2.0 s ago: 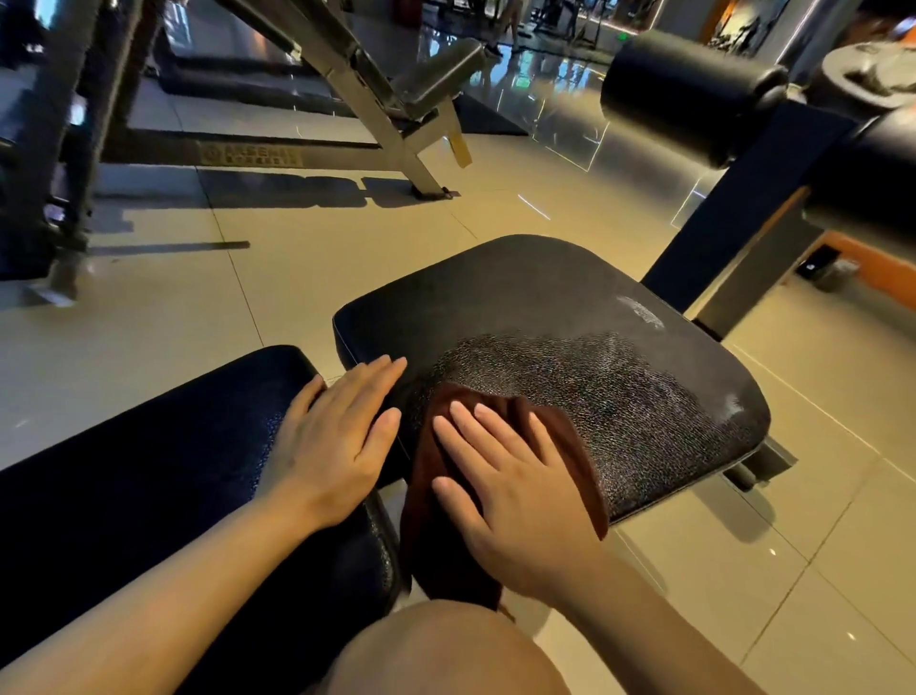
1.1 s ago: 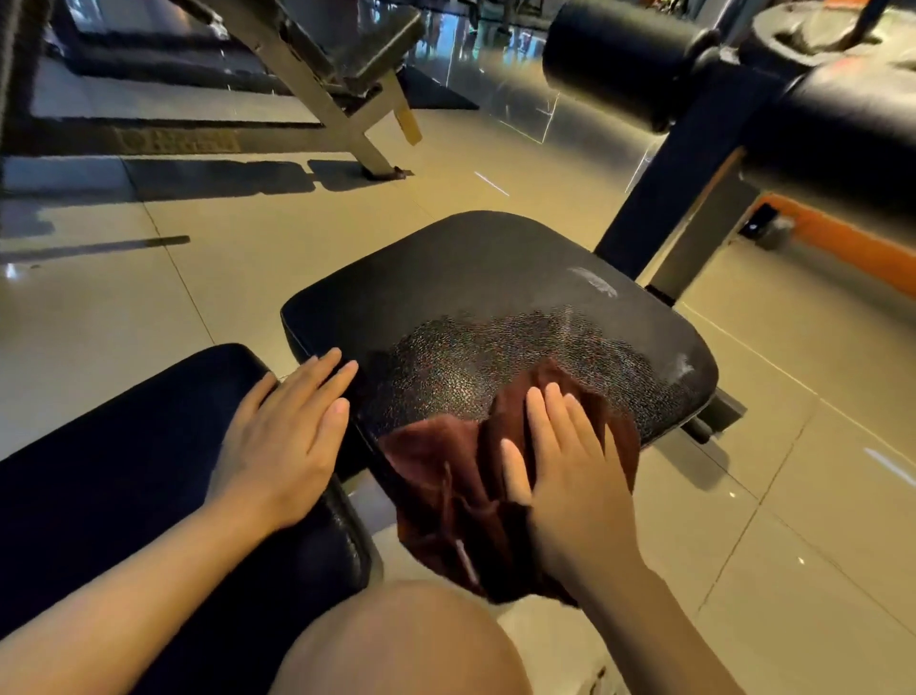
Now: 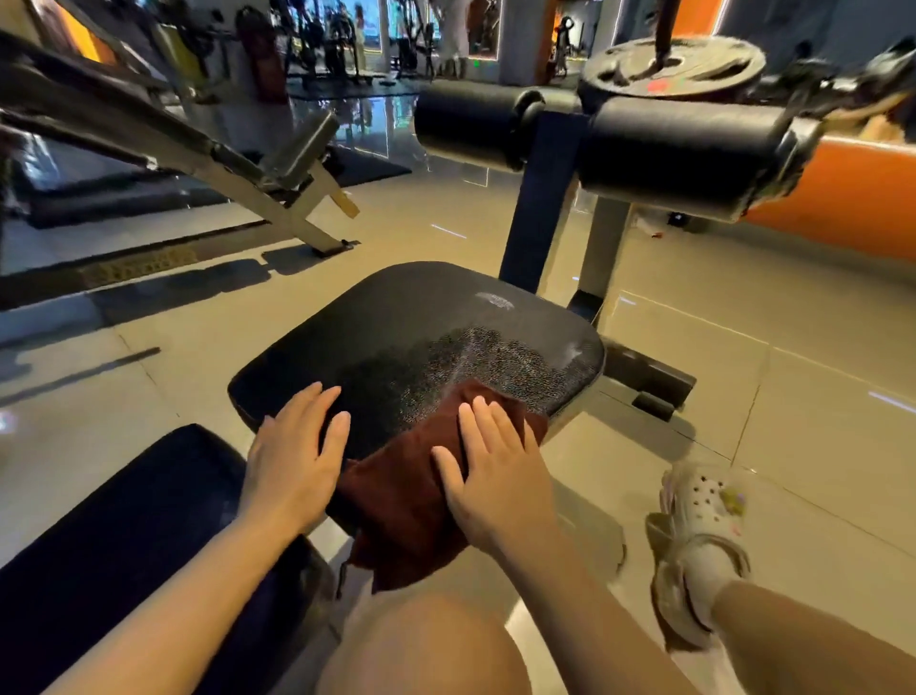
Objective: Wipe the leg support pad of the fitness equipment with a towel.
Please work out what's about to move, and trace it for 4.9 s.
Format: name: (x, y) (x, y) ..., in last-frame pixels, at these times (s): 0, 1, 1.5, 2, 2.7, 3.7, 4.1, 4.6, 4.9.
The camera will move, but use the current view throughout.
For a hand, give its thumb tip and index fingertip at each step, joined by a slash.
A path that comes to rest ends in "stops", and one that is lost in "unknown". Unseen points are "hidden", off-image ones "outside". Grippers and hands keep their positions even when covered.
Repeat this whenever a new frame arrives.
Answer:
brown towel: (437, 480) (475, 426) (503, 419) (509, 431) (463, 439) (461, 448) (559, 400) (577, 402) (563, 410)
left hand: (341, 410)/(335, 382) (429, 389)/(383, 391) (402, 397)/(363, 385) (395, 439)/(361, 423) (361, 458)/(325, 436) (376, 453)/(340, 425) (388, 444)/(339, 417) (435, 428)/(390, 389) (427, 417)/(382, 391)
right hand: (440, 440)/(460, 393) (460, 360)/(457, 328) (464, 395)/(446, 357) (488, 413)/(470, 373) (418, 396)/(407, 357) (397, 458)/(374, 411) (555, 356)/(551, 338) (563, 357)/(562, 340) (544, 419)/(540, 388)

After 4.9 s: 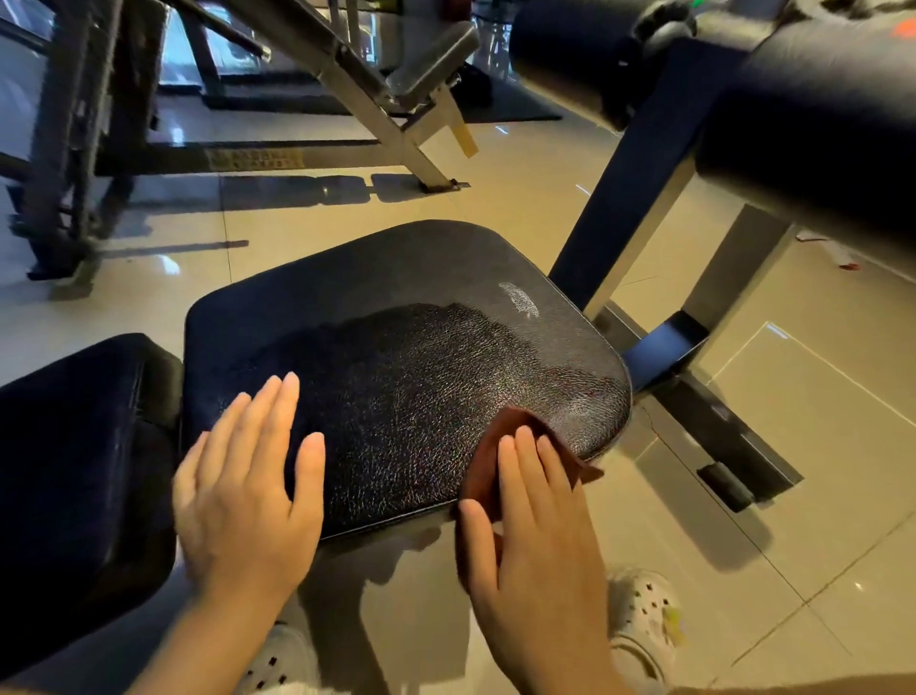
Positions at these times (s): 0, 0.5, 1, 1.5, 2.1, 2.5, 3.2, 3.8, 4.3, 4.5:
brown towel: (515, 487) (548, 483) (534, 493) (528, 509) (493, 598) (472, 550) (439, 535) (443, 541) (508, 562) (535, 585)
left hand: (308, 434)/(283, 377) (330, 458)/(322, 425) (480, 443)/(471, 410) (525, 451)/(543, 452) (473, 499)/(475, 493) (446, 484)/(451, 489) (402, 476)/(421, 475) (417, 435)/(423, 427) (395, 491)/(417, 496) (462, 547)/(436, 509)
right hand: (475, 492)/(507, 440) (535, 437)/(552, 405) (508, 499)/(499, 434) (585, 474)/(571, 459) (554, 581)/(553, 575) (579, 563)/(544, 464) (524, 514)/(507, 488) (482, 529)/(512, 525) (566, 501)/(620, 493) (583, 510)/(643, 485)

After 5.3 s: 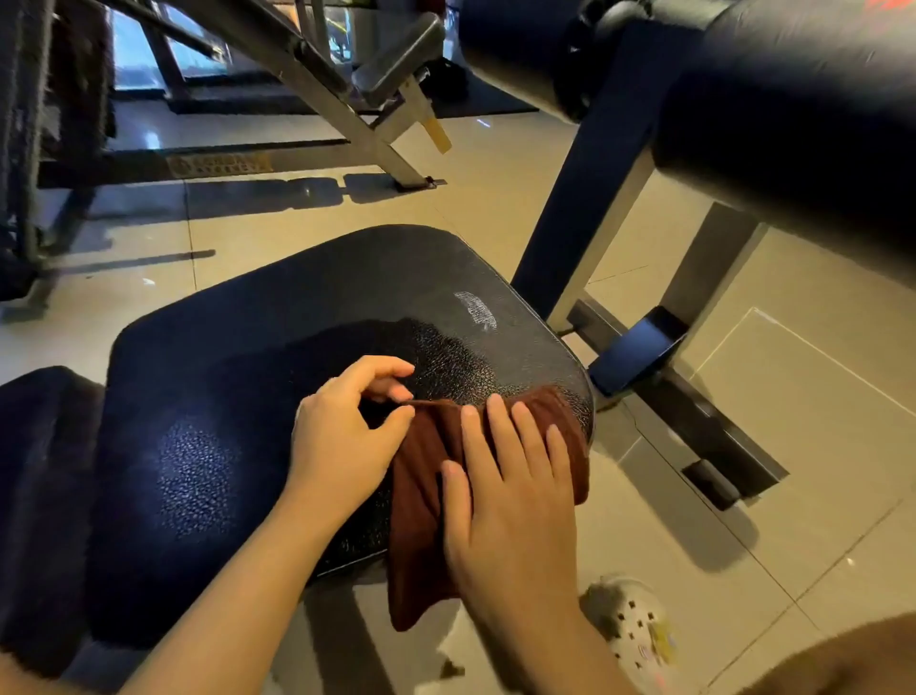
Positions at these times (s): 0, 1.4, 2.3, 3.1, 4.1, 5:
brown towel: (479, 484) (478, 514) (513, 485) (510, 504) (502, 474) (524, 451)
left hand: (407, 413)/(417, 372) (308, 454)/(316, 457) (304, 449)/(314, 454) (308, 446)/(308, 440) (215, 474)/(224, 462) (323, 444)/(319, 428)
right hand: (454, 459)/(468, 412) (431, 524)/(455, 466) (510, 452)/(533, 400) (497, 470)/(500, 413) (432, 469)/(446, 405) (475, 382)/(502, 317)

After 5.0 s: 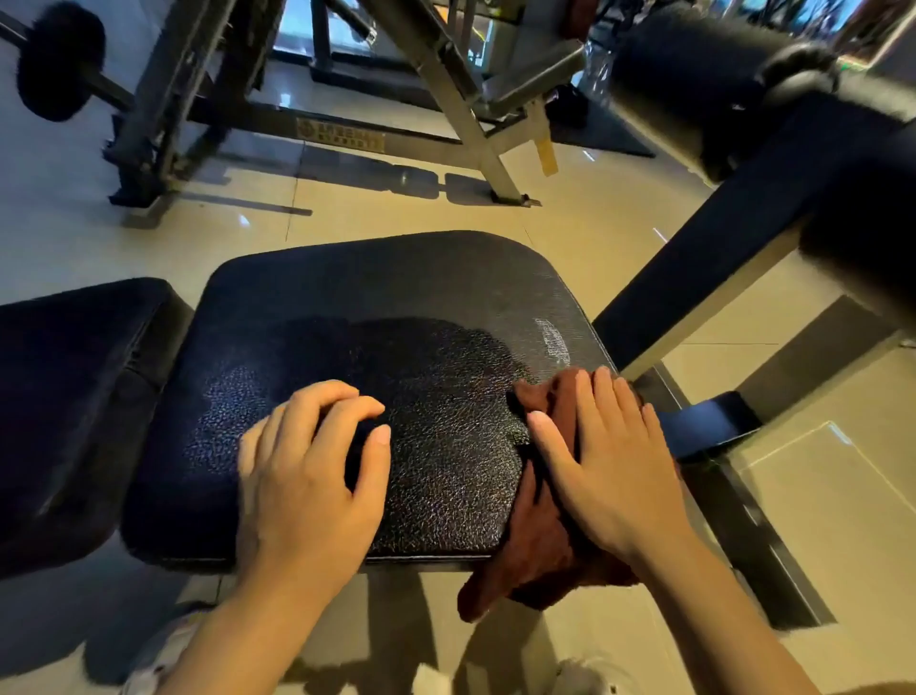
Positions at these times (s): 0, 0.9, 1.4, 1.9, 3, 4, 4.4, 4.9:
brown towel: (565, 499) (538, 503) (553, 425) (557, 431) (565, 469) (539, 452) (540, 456) (554, 474)
left hand: (377, 427)/(375, 410) (377, 428)/(374, 422) (381, 432)/(377, 414) (527, 522)/(517, 468) (479, 530)/(490, 521) (456, 305)/(452, 291) (477, 383)/(446, 327) (407, 432)/(389, 397)
right hand: (539, 414)/(578, 356) (520, 455)/(552, 370) (509, 310)/(546, 285) (613, 449)/(626, 406) (656, 488)/(641, 443) (539, 342)/(552, 305) (485, 355)/(497, 312) (523, 392)/(545, 337)

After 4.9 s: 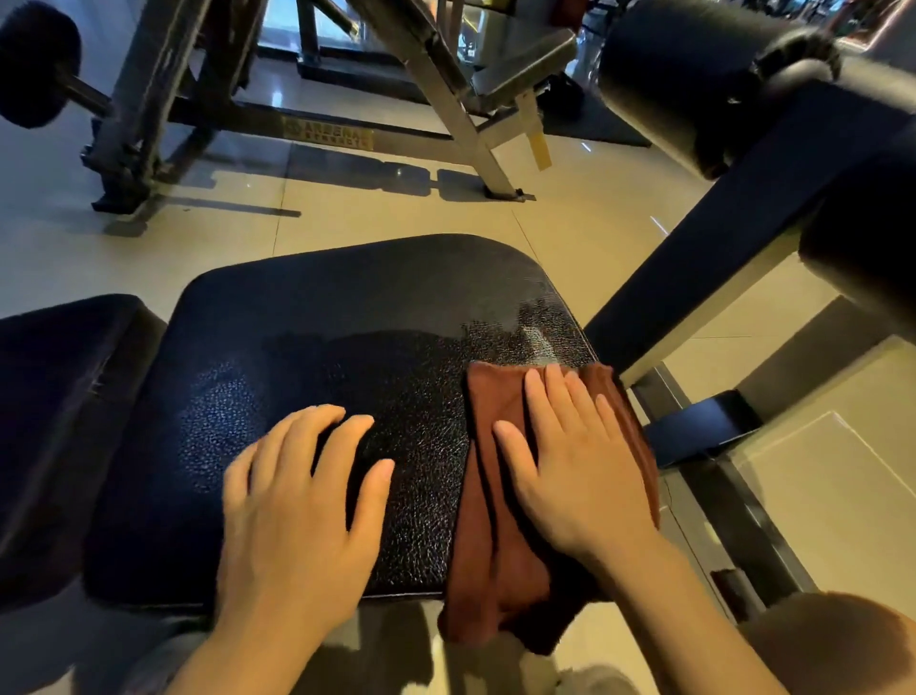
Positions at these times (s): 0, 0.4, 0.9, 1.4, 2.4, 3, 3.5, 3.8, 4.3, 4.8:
brown towel: (541, 499) (527, 474) (554, 462) (483, 534) (526, 489) (542, 469) (548, 450) (491, 495) (547, 451) (526, 499)
left hand: (381, 460)/(365, 420) (361, 460)/(358, 433) (360, 465)/(345, 431) (318, 472)/(334, 437) (322, 473)/(320, 441) (326, 474)/(310, 429) (329, 469)/(320, 443) (324, 467)/(322, 448) (331, 468)/(323, 440) (310, 471)/(309, 444)
right hand: (505, 413)/(531, 350) (449, 412)/(457, 354) (503, 356)/(533, 311) (407, 518)/(418, 414) (466, 432)/(475, 356) (485, 372)/(514, 319) (490, 359)/(518, 314) (421, 446)/(421, 372) (492, 368)/(518, 319) (486, 441)/(511, 370)

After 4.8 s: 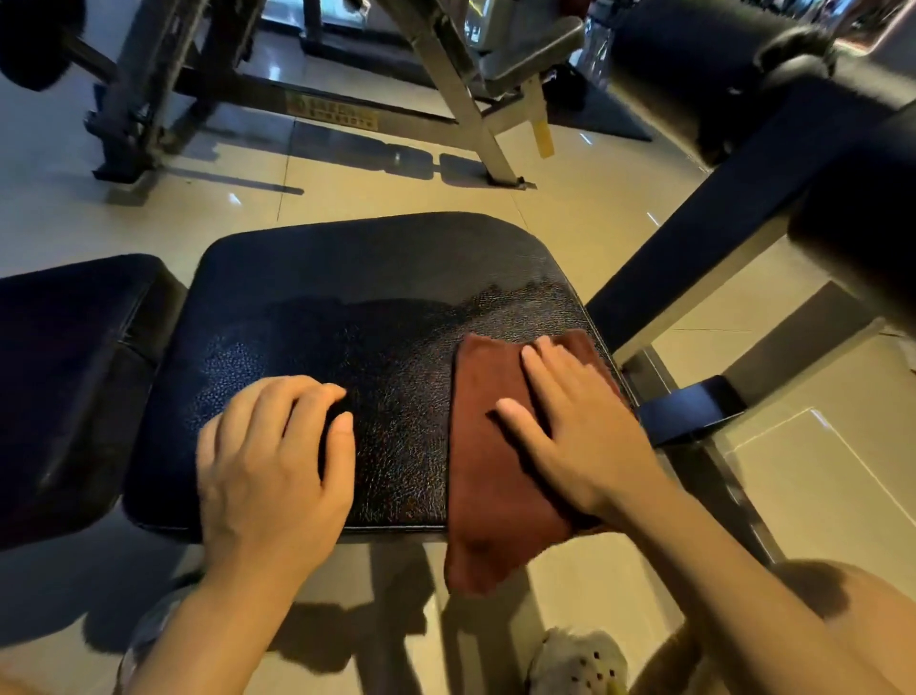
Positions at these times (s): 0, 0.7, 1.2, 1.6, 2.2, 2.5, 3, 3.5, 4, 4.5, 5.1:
brown towel: (530, 451) (481, 453) (547, 407) (386, 421) (522, 434) (418, 438) (536, 463) (467, 386) (482, 406) (552, 387) (351, 425)
left hand: (337, 415)/(333, 394) (327, 410)/(322, 373) (285, 399)/(269, 368) (273, 404)/(259, 367) (275, 403)/(274, 377) (289, 405)/(293, 394) (300, 422)/(307, 418) (277, 395)/(279, 389) (263, 392)/(277, 382) (246, 404)/(270, 381) (114, 402)/(173, 396)
right hand: (496, 396)/(518, 337) (413, 394)/(437, 337) (508, 329)/(536, 294) (295, 390)/(307, 325) (462, 356)/(479, 311) (373, 365)/(399, 321) (518, 443)/(542, 365) (415, 349)/(434, 328) (427, 350)/(476, 306) (510, 331)/(545, 297) (249, 409)/(303, 341)

